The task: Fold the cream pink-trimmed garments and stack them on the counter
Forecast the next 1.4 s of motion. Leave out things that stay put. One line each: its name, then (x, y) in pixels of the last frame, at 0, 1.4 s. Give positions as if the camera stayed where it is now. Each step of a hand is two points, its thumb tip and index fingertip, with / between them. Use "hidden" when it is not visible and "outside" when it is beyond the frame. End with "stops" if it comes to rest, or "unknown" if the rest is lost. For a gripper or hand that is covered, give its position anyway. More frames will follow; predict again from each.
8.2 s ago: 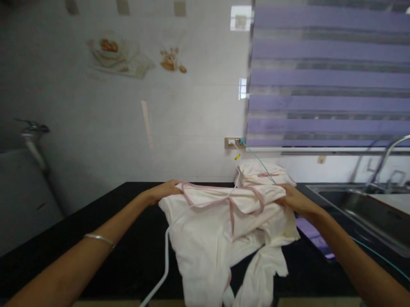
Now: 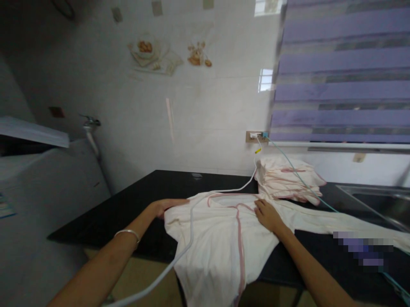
left hand: (190, 201)/(187, 205) (168, 196)/(167, 193)

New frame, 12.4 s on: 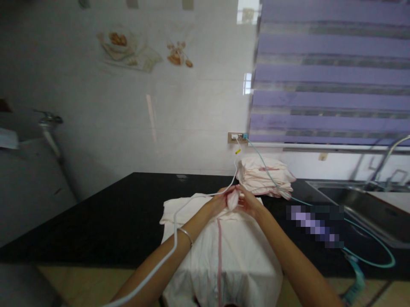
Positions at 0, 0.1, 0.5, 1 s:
right hand: (235, 188)/(232, 192) (240, 187)/(237, 191) (253, 201)/(254, 193) (255, 227)/(255, 217)

